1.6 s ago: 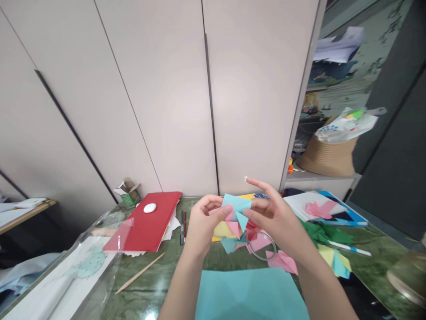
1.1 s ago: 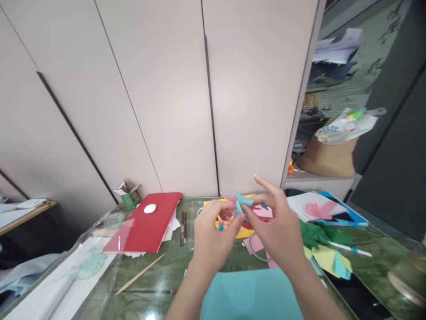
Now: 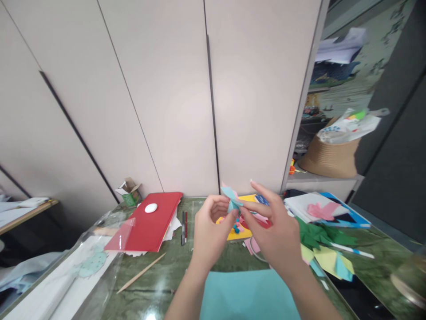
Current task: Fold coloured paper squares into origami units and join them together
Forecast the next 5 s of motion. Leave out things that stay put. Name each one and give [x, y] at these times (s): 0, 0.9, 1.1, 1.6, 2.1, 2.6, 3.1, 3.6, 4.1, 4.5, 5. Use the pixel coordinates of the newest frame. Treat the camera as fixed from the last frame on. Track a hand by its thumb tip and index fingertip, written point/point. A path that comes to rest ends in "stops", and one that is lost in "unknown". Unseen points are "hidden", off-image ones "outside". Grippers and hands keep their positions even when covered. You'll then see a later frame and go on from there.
blue, pink and yellow origami assembly: [233, 201] [234, 203] [234, 206] [230, 213] [229, 220] [230, 219] [231, 220] [232, 215] [231, 221] [231, 221] [232, 218]
left hand: [236, 209]/[231, 204] [232, 208]/[224, 190] [231, 213]/[223, 190] [230, 213]/[224, 214] [228, 208]/[221, 214] [229, 206]/[224, 211] [232, 207]/[226, 213] [237, 216]/[234, 207] [233, 226]/[231, 214] [238, 221]/[231, 211] [238, 216]/[233, 202]
right hand: [245, 208]/[248, 184] [244, 207]/[248, 183] [243, 207]/[248, 181] [238, 210]/[242, 182] [239, 212]/[236, 225] [239, 212]/[234, 222] [243, 213]/[236, 220] [249, 218]/[236, 219] [252, 212]/[234, 209] [241, 219]/[241, 225] [244, 217]/[246, 227]

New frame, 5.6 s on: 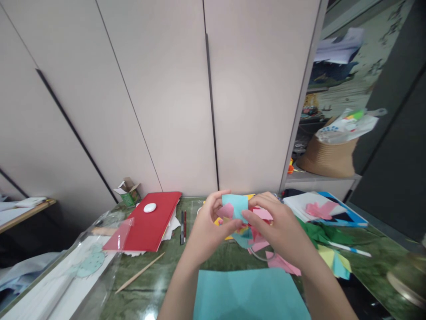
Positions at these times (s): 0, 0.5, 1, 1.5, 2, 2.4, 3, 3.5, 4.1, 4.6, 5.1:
left hand: [241, 220]/[230, 194] [242, 223]/[230, 193] [242, 221]/[224, 191] [245, 231]/[227, 191] [239, 237]/[229, 193] [238, 233]/[229, 192] [238, 229]/[231, 192] [241, 227]/[232, 193] stops
right hand: [245, 210]/[250, 220] [240, 210]/[256, 226] [251, 215]/[253, 219] [247, 217]/[243, 219] [247, 223]/[244, 230] [249, 218]/[242, 225] [248, 217]/[243, 224] [249, 220]/[245, 223] [248, 215]/[249, 223] [248, 219]/[246, 223] [258, 214]/[262, 222]

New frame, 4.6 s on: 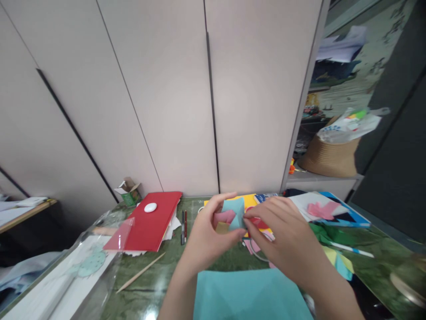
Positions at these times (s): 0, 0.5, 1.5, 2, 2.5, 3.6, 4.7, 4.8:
blue, pink and yellow origami assembly: [232, 218] [234, 217] [236, 224] [236, 224] [235, 217] [238, 217] [237, 210] [236, 210]
left hand: [242, 230]/[235, 195] [243, 227]/[237, 194] [245, 233]/[244, 212] [229, 211]/[234, 212] [219, 207]/[223, 207] [226, 215]/[226, 192] [220, 208]/[226, 194] [219, 208]/[225, 196]
right hand: [249, 219]/[248, 223] [260, 215]/[264, 222] [249, 209]/[251, 219] [257, 207]/[250, 200] [254, 214]/[248, 201] [253, 215]/[248, 186] [246, 212]/[246, 187] [249, 210]/[250, 193]

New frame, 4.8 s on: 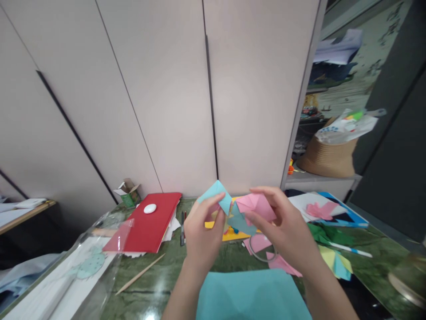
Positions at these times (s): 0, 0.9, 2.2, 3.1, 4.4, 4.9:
blue, pink and yellow origami assembly: [235, 211] [236, 210] [235, 213] [233, 212] [234, 219] [229, 217]
left hand: [218, 209]/[224, 196] [222, 210]/[208, 185] [222, 215]/[228, 208] [225, 203]/[227, 198] [228, 208]/[229, 208] [221, 204]/[221, 207]
right hand: [247, 211]/[249, 193] [258, 209]/[251, 200] [256, 208]/[246, 208] [246, 207]/[239, 208] [245, 209]/[241, 214] [243, 213]/[239, 210]

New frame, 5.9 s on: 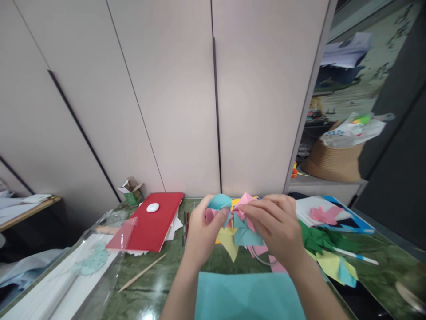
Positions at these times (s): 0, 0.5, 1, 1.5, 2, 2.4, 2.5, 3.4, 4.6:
blue, pink and yellow origami assembly: [234, 222] [230, 223] [233, 218] [232, 219] [237, 219] [238, 216] [238, 215] [239, 211] [240, 210]
left hand: [228, 207]/[229, 208] [221, 204]/[220, 208] [224, 205]/[223, 213] [226, 209]/[230, 212] [230, 212]/[230, 204] [232, 210]/[229, 206] [232, 209]/[228, 204] [233, 212]/[234, 203] [231, 210]/[229, 203]
right hand: [250, 211]/[239, 211] [255, 207]/[244, 193] [247, 209]/[246, 194] [248, 215]/[241, 214] [247, 212]/[245, 213] [249, 209]/[251, 198] [248, 209]/[252, 194] [249, 208]/[249, 200] [255, 202]/[254, 203]

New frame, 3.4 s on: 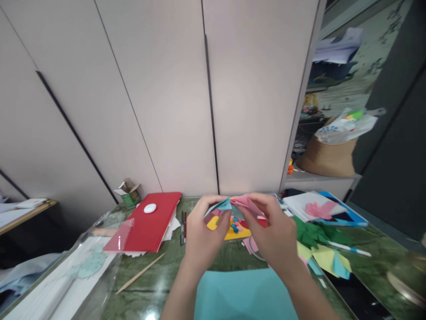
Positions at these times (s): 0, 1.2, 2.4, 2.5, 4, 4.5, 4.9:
left hand: [226, 211]/[227, 202] [223, 209]/[222, 202] [218, 209]/[223, 208] [219, 208]/[223, 208] [226, 205]/[224, 203] [225, 205]/[223, 208] [227, 206]/[222, 214]
right hand: [242, 206]/[242, 198] [247, 200]/[247, 201] [251, 204]/[244, 206] [250, 203]/[243, 205] [236, 202]/[238, 197] [235, 203]/[240, 188] [235, 204]/[239, 189]

